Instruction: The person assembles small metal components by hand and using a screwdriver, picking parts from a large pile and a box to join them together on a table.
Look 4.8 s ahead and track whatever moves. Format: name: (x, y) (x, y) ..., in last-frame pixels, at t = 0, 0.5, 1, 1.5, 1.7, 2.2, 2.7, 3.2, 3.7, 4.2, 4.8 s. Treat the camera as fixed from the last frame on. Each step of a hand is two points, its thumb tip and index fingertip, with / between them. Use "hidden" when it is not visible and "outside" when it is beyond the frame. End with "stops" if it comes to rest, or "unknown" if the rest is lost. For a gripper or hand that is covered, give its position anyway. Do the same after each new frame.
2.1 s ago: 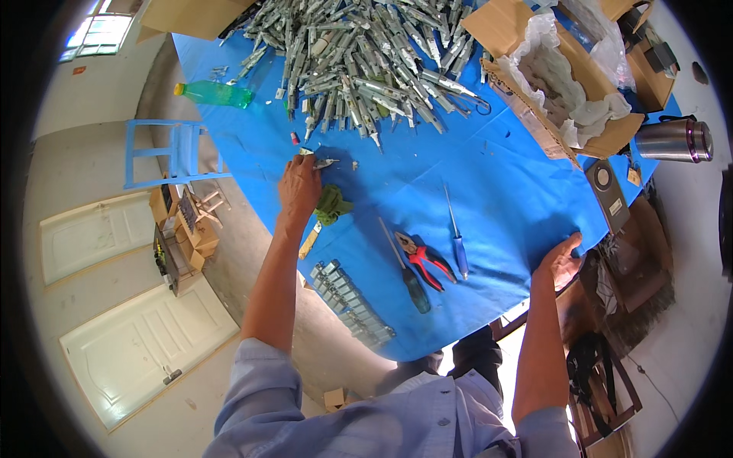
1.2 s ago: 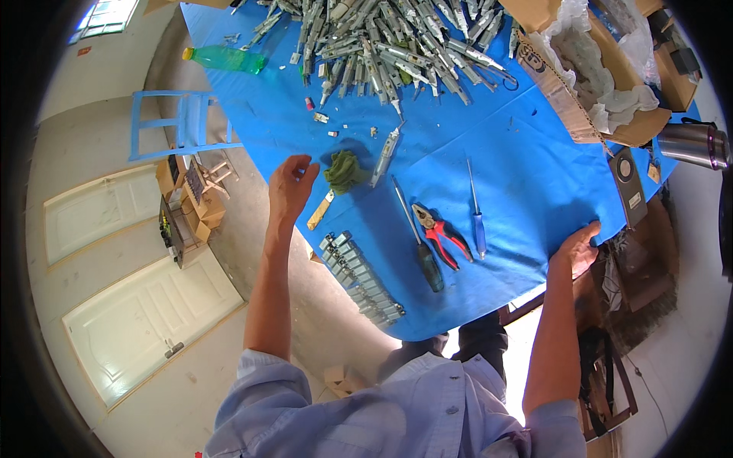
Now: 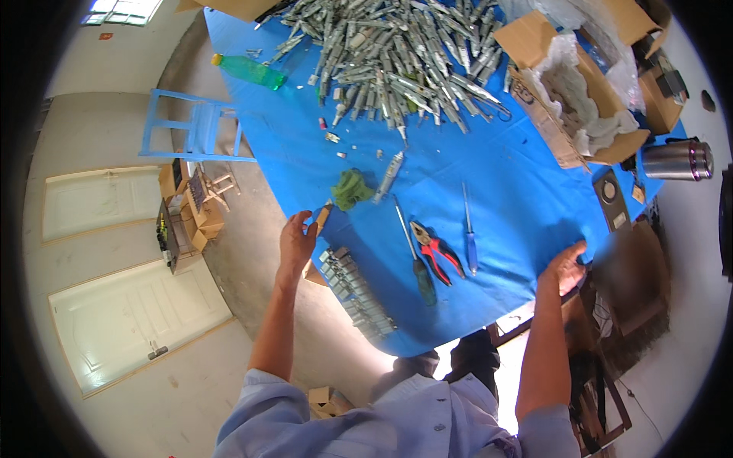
left hand: (313, 224)/(310, 214) (327, 328)/(324, 318) (363, 379)/(361, 374) (349, 366)/(351, 363) (354, 373)/(355, 369) (380, 369)/(380, 367) (375, 360)/(374, 356) (359, 356)/(359, 354) (374, 356)/(373, 355) (406, 355)/(404, 352) (387, 338)/(387, 336)
right hand: (586, 240)/(575, 264) (578, 232)/(567, 251) (551, 308)/(542, 323) (510, 318)/(506, 324) (505, 311)/(501, 318) (537, 286)/(538, 295) (552, 279)/(542, 285) (524, 312)/(522, 317) (534, 297)/(531, 303) (569, 262)/(566, 270) (565, 280)/(562, 288)

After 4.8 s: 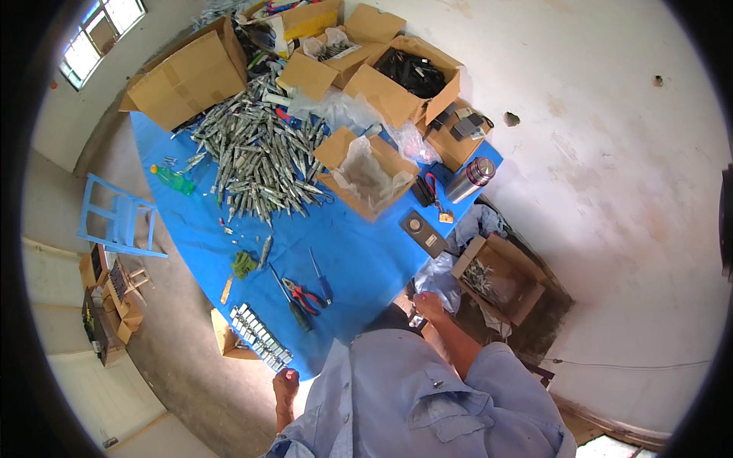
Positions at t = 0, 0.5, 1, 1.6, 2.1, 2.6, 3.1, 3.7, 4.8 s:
left hand: (293, 373)/(294, 373) (296, 379)/(296, 379) (322, 368)/(322, 369) (345, 379)/(344, 379) (314, 360)/(316, 362) (316, 358)/(319, 360) (329, 357)/(329, 360) (334, 368)/(334, 370) (326, 379)/(327, 381)
right hand: (415, 296)/(418, 304) (418, 305)/(419, 314) (414, 267)/(417, 275) (414, 262)/(417, 267) (406, 264)/(410, 270) (408, 273)/(412, 281) (394, 256)/(399, 261) (386, 248)/(391, 252) (325, 216)/(327, 201)

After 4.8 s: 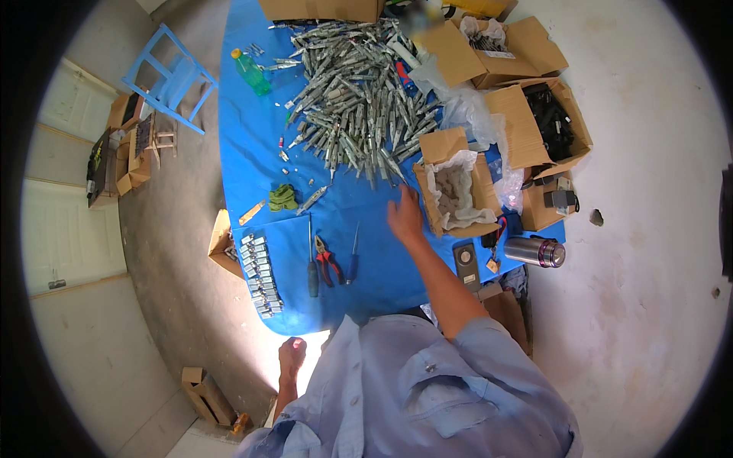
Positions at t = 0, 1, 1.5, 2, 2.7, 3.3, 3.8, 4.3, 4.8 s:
slim silver metal piece: hidden (391, 188) (393, 201) (377, 214) (316, 273) (360, 301) (479, 342) hidden hidden
silver pen-shaped metal component: hidden (383, 168) (385, 186) (373, 194) (384, 193) stops
silver pen-shaped metal component: hidden (393, 169) (395, 189) (387, 186) (384, 181) stops
left hand: (301, 341)/(300, 343) (303, 356)/(307, 358) (294, 351)/(294, 350) (293, 333)/(292, 331) (317, 285)/(324, 282) (355, 314)/(351, 305) (347, 312)/(344, 305) (324, 311)/(324, 306) (321, 309)/(321, 306)
right hand: (393, 200)/(402, 186) (389, 192)/(393, 193) (395, 213)/(393, 214) (381, 227)/(375, 227) (335, 302)/(333, 287) (364, 316)/(364, 299) (479, 345)/(470, 348) (420, 324)/(421, 326) (422, 302)/(419, 304)

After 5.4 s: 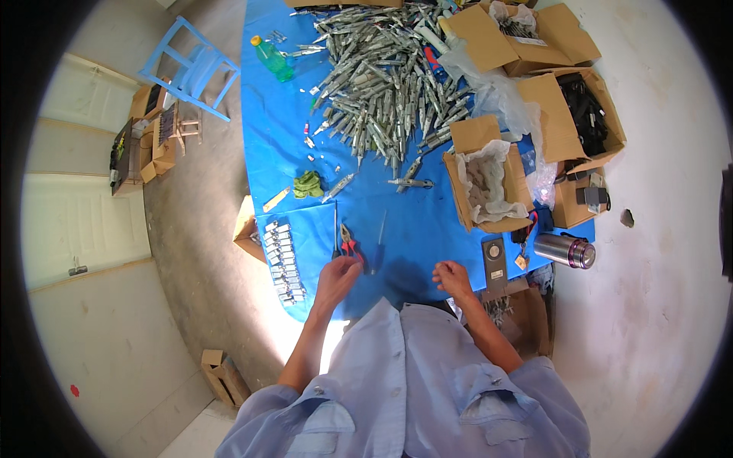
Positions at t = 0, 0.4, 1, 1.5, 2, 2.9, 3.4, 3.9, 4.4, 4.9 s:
silver pen-shaped metal component: (412, 183) (412, 183) (412, 183) (412, 183) (412, 183) (412, 183) (412, 183) (412, 183) (416, 190) (372, 192)
silver pen-shaped metal component: hidden hidden (355, 139) (354, 154) (389, 185) (410, 214) (395, 195) (369, 181) stops
silver pen-shaped metal component: hidden hidden hidden hidden hidden (350, 147) (336, 164) (341, 159) stops
left hand: (357, 266)/(357, 264) (348, 216)/(346, 218) (344, 154)/(339, 153) (349, 169)/(346, 174) (376, 210)/(376, 216) (344, 168)/(343, 178) (332, 194)/(327, 192) (353, 195)/(349, 192) (369, 225)/(367, 223) (364, 249)/(363, 247)
right hand: (437, 265)/(434, 268) (430, 258)/(426, 261) (428, 264)/(426, 268) (412, 240)/(409, 245) (383, 192)/(381, 192) (405, 223)/(404, 225) (390, 209)/(392, 204) (408, 230)/(410, 227) (430, 205)/(434, 207) (411, 188)/(414, 184)

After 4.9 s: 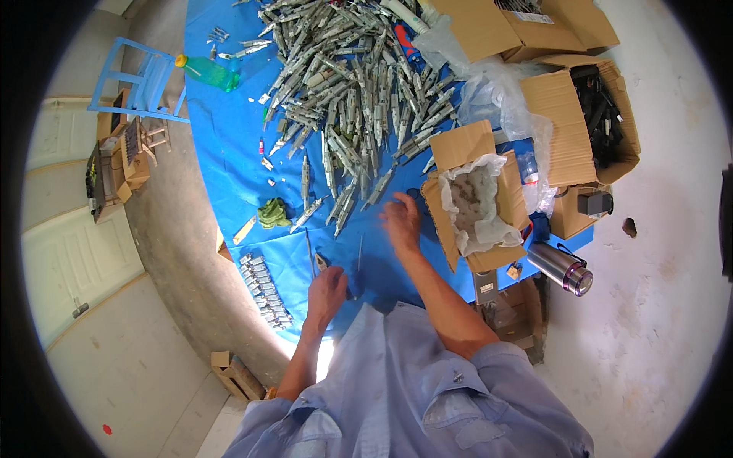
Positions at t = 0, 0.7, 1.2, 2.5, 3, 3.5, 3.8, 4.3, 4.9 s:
thin black wire loop: (412, 194) (403, 227) (364, 291) (363, 349) (388, 341) (500, 324) hidden hidden hidden
left hand: (343, 277)/(342, 273) (339, 284)/(339, 281) (357, 285)/(359, 290) (364, 344)/(362, 334) (370, 344)/(367, 338) (357, 337)/(357, 332) (328, 335)/(328, 331) (316, 335)/(316, 331) (315, 331)/(314, 327)
right hand: (389, 203)/(392, 195) (392, 221)/(395, 221) (373, 283)/(372, 280) (366, 347)/(357, 338) (387, 337)/(382, 327) (497, 325)/(495, 322) (534, 362)/(533, 360) (523, 362)/(522, 360) (486, 351)/(481, 353)

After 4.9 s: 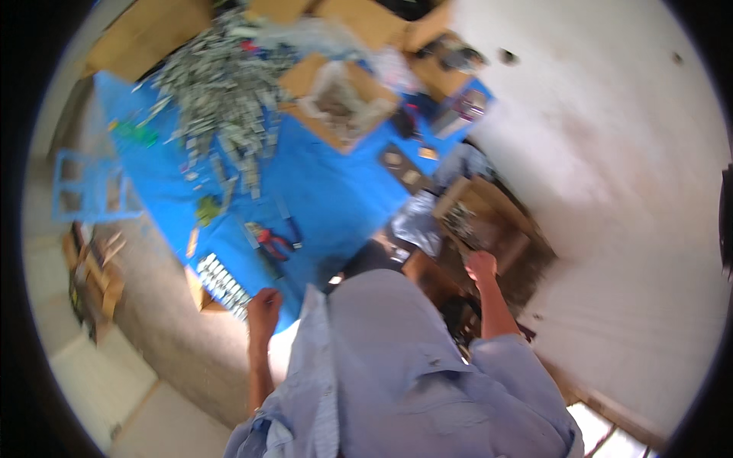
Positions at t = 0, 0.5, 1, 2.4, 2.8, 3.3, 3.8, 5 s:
left hand: (276, 297)/(276, 295) (296, 301)/(296, 303) (305, 309)/(307, 312) (197, 187)/(194, 187) (197, 178)/(192, 179) (188, 164)/(187, 170) (180, 154)/(179, 155) (185, 160)/(185, 158)
right hand: (470, 255)/(467, 259) (393, 221)/(394, 224) (353, 208)/(355, 207) (336, 216)/(338, 169) stops

